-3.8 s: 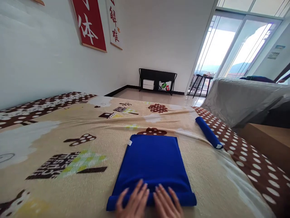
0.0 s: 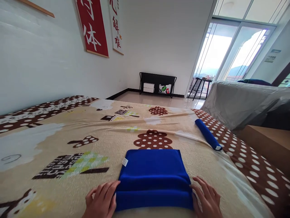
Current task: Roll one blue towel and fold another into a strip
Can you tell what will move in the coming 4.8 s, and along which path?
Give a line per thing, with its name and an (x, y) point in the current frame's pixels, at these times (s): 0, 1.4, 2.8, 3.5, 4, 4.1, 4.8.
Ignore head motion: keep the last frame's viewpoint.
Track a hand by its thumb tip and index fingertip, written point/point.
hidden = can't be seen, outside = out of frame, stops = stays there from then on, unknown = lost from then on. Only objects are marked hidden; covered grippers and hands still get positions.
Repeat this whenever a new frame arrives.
blue towel (rolled): (154, 185) (155, 182) (152, 179) (151, 176) (151, 177) (151, 177) (151, 184)
right hand: (192, 195)/(188, 189) (195, 199)/(187, 188) (185, 170)/(184, 170) (178, 152)/(179, 155) (180, 159)/(175, 153) (186, 163)/(181, 157) (184, 190)/(174, 181)

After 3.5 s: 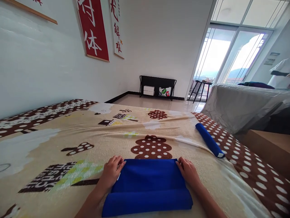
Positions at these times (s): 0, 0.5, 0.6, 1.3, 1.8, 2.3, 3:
blue towel (rolled): (149, 189) (149, 190) (149, 191) (148, 198) (150, 191) (149, 192) (149, 175)
left hand: (125, 161)/(123, 165) (120, 166)/(125, 158) (114, 173)/(119, 163) (112, 207)/(124, 196) (129, 194)/(129, 179) (120, 189)/(122, 174) (142, 184)/(150, 170)
right hand: (178, 161)/(179, 164) (180, 169)/(175, 162) (187, 174)/(181, 167) (184, 207)/(173, 196) (170, 193)/(170, 180) (180, 190)/(177, 176) (159, 182)/(153, 167)

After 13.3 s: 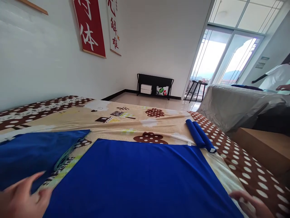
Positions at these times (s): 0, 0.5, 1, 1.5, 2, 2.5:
blue towel with white tag: (145, 179) (144, 169) (145, 168) (146, 177) stops

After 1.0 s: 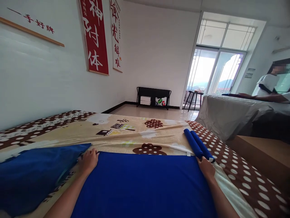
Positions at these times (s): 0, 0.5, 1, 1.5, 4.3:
blue towel with white tag: (145, 185) (146, 194) stops
right hand: (198, 161)/(202, 162) (161, 164)/(161, 156) (191, 164)/(191, 157) (176, 165)/(177, 158) (175, 190)/(174, 176)

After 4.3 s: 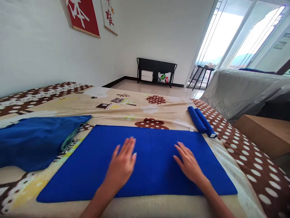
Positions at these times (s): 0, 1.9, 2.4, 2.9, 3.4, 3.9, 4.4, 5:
blue towel with white tag: (146, 159) (151, 156) (170, 138) (163, 89) (153, 154) (154, 155) (154, 167) (154, 155)
left hand: (134, 156)/(136, 141) (154, 121)/(152, 118) (132, 80)/(132, 81) unknown

